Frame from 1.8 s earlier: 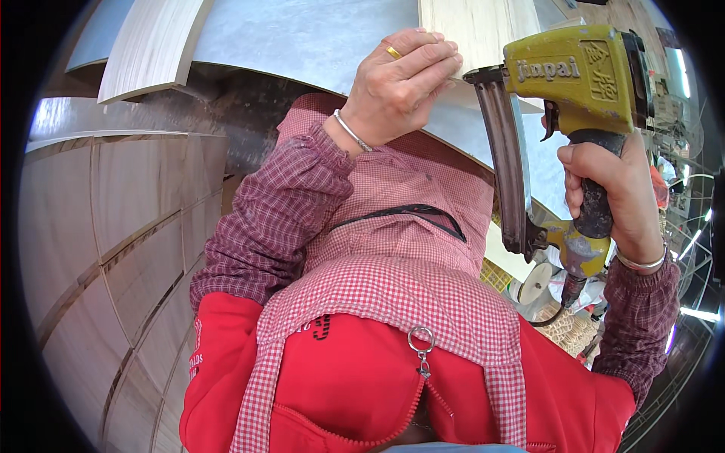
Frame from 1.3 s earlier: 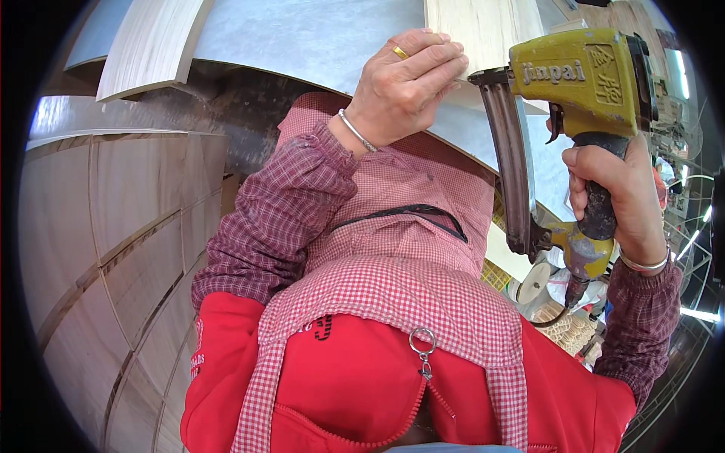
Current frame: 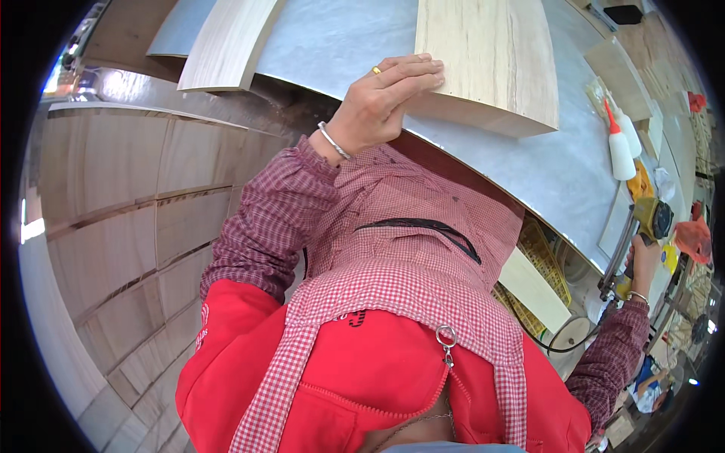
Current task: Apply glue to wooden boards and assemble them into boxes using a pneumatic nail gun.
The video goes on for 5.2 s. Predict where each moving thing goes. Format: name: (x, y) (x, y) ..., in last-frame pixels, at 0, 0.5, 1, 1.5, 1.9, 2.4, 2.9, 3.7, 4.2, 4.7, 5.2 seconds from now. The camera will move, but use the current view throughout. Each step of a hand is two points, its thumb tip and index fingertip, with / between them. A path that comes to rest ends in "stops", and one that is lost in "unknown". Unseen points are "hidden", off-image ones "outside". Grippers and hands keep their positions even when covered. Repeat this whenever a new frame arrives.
yellow pneumatic nail gun: (643, 232) (632, 224) (629, 215) (637, 218) stops
long wooden board with end piece: (485, 45) (469, 6) outside (575, 71) (514, 146) (535, 69) (503, 44) (488, 15) stops
left hand: (420, 97)/(441, 79) (403, 13)/(408, 22) outside/(399, 18) outside (523, 10)/outside outside (443, 43)/(437, 54) (558, 29)/(553, 35) (598, 64)/(587, 45) (600, 47)/(596, 21) (580, 67)/(596, 80)
right hand: (638, 238)/(635, 244) (622, 233)/(634, 234) (625, 221)/(638, 222) unknown

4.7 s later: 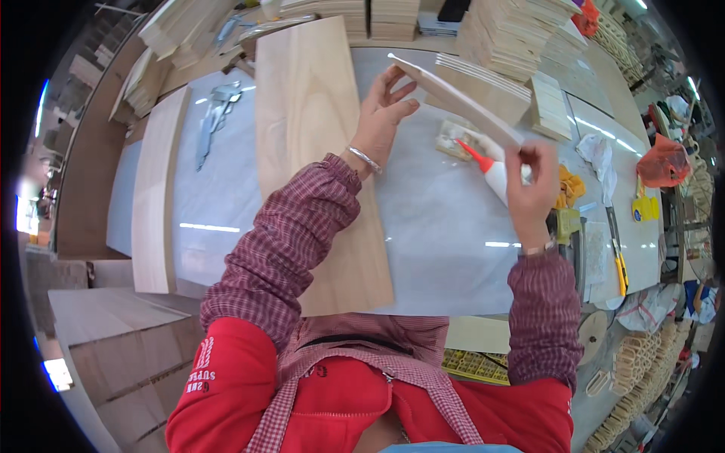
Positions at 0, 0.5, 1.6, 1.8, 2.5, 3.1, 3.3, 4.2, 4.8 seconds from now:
long wooden board with end piece: (314, 142) (314, 142) (314, 142) (339, 169) (347, 178) (342, 187) (342, 187) (348, 194) (341, 212)
small wooden end panel: (459, 105) (398, 195) (455, 248) (480, 263) (441, 300) (338, 290) (341, 292) (343, 298) (341, 317)
left hand: (414, 101)/(403, 68) (361, 181)/(388, 178) (302, 262)/(291, 235) (286, 259)/(270, 237) (255, 221)/(263, 202) (252, 221)/(258, 203) (254, 221)/(260, 205) (264, 228)/(265, 208) (294, 302)/(280, 276)
right hand: (509, 155)/(518, 148) (359, 254)/(361, 258) (506, 281)/(503, 269) (523, 292)/(523, 279) (490, 307)/(491, 307) (393, 281)/(392, 266) (397, 285)/(394, 266) (402, 289)/(402, 260) (415, 289)/(406, 279)

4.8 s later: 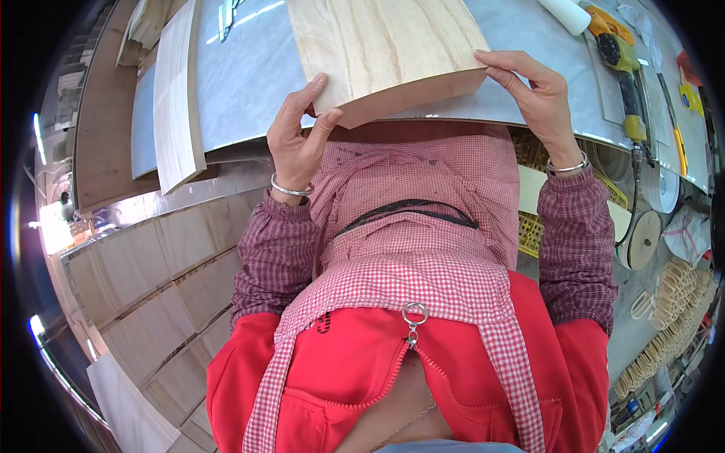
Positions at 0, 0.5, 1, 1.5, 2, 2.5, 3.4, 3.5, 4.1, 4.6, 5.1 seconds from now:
long wooden board with end piece: (385, 34) (391, 29) (394, 19) (391, 20) (393, 23) (387, 20) (389, 30) (391, 31) (393, 33) (395, 28) (392, 3)
small wooden end panel: (408, 97) (415, 96) (420, 94) (420, 93) (430, 88) (441, 87) (417, 90) (419, 91) (420, 90) (424, 87) (458, 81)
left hand: (342, 112)/(322, 78) (342, 112)/(328, 81) (339, 110)/(328, 82) (339, 108)/(329, 81) (372, 94)/(383, 66) (410, 81)/(434, 58) (354, 99)/(333, 66) (353, 103)/(330, 72) (356, 99)/(339, 67) (351, 101)/(339, 68) (441, 71)/(460, 51)
right hand: (491, 73)/(478, 56) (498, 75)/(494, 56) (497, 79)/(497, 67) (497, 76)/(496, 67) (497, 78)/(489, 56) stops

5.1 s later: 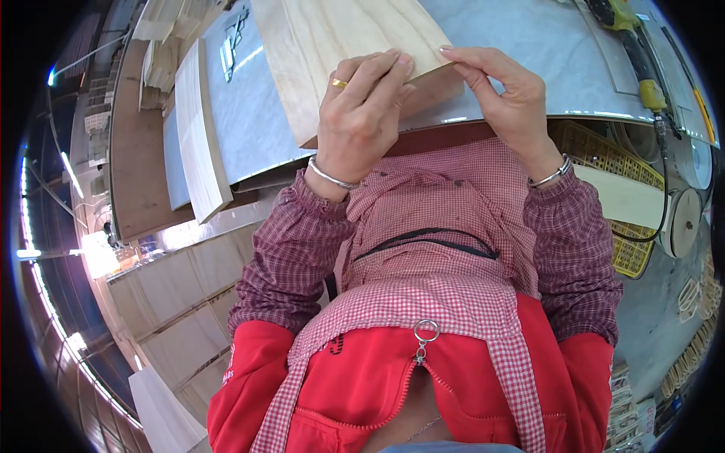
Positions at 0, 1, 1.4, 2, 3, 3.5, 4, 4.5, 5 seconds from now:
yellow pneumatic nail gun: (625, 31) (625, 31) (625, 31) (625, 31) (586, 61) (548, 57) (531, 53) (528, 51) (524, 41)
long wooden board with end piece: (340, 32) (339, 24) (340, 22) (334, 38) (341, 49) (339, 57) stops
small wooden end panel: (425, 93) (422, 93) (424, 91) (418, 93) (441, 83) (433, 87) (441, 87) (440, 88) (412, 96)
left hand: (407, 86)/(416, 62) (396, 90)/(406, 66) (397, 87)/(410, 65) (398, 90)/(405, 67) (413, 77)/(419, 53) (408, 80)/(413, 62) (412, 80)/(419, 57) (412, 81)/(419, 58) (384, 88)/(382, 66)
right hand: (464, 71)/(448, 56) (455, 67)/(451, 62) (464, 79)/(458, 62) (565, 51)/(575, 26) (599, 106)/(605, 103) (573, 120)/(572, 109) (565, 121)/(560, 106) (570, 119)/(577, 114) (571, 107)/(560, 91)

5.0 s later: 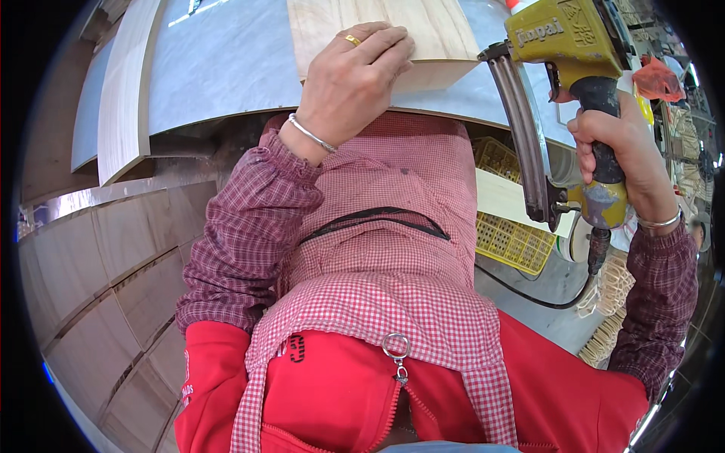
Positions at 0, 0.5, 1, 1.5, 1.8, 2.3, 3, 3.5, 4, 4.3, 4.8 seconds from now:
yellow pneumatic nail gun: (575, 79) (574, 80) (585, 89) (583, 98) (569, 89) (566, 86) (566, 86) (566, 86) (572, 92) (588, 94) (569, 83)
long wooden board with end piece: (379, 14) (383, 16) (384, 13) (384, 15) (387, 19) (403, 33) (402, 31) (391, 27) (378, 18) stops
small wooden end panel: (428, 75) (423, 76) (426, 73) (425, 77) (422, 77) (414, 76) (413, 77) (417, 79) (423, 76) (427, 77) (436, 73)
left hand: (401, 59)/(417, 39) (398, 59)/(415, 39) (395, 57)/(412, 39) (390, 65)/(407, 45) (389, 64)/(402, 44) (406, 56)/(409, 35) (385, 59)/(402, 46) (380, 67)/(401, 48) (387, 67)/(401, 52) (393, 69)/(404, 54) (398, 62)/(413, 46)
right hand: (581, 123)/(564, 112) (580, 126)/(573, 122) (580, 117)/(583, 118) (578, 119)/(593, 105) (562, 92)/(577, 80) (468, 43)/(437, 36) (446, 49)/(425, 44) (477, 42)/(448, 32) (567, 106)/(582, 100) (579, 111)/(585, 112) (570, 98)/(575, 131)

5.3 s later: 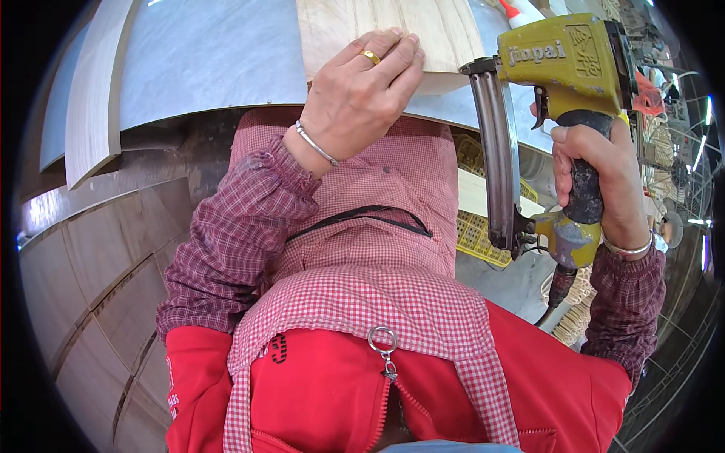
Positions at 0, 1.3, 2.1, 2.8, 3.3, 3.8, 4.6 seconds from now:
yellow pneumatic nail gun: (566, 109) (546, 96) (552, 92) (560, 95) (562, 94) (567, 99) (572, 105)
long wooden board with end piece: (387, 17) (396, 12) (403, 11) (407, 16) (404, 10) (405, 10) (413, 10)
small wooden end panel: (438, 84) (417, 89) (423, 84) (403, 79) (400, 78) (405, 78) (410, 78)
left hand: (402, 65)/(422, 53) (393, 62)/(410, 49) (398, 62)/(413, 47) (353, 65)/(354, 37) (356, 71)/(367, 44) (366, 68)/(377, 42) (371, 76)/(374, 40)
right hand: (562, 130)/(570, 165) (546, 132)/(555, 174) (551, 128)/(555, 156) (563, 133)/(559, 140) (564, 132)/(562, 143) (573, 137)/(564, 139) (574, 142)/(560, 145)

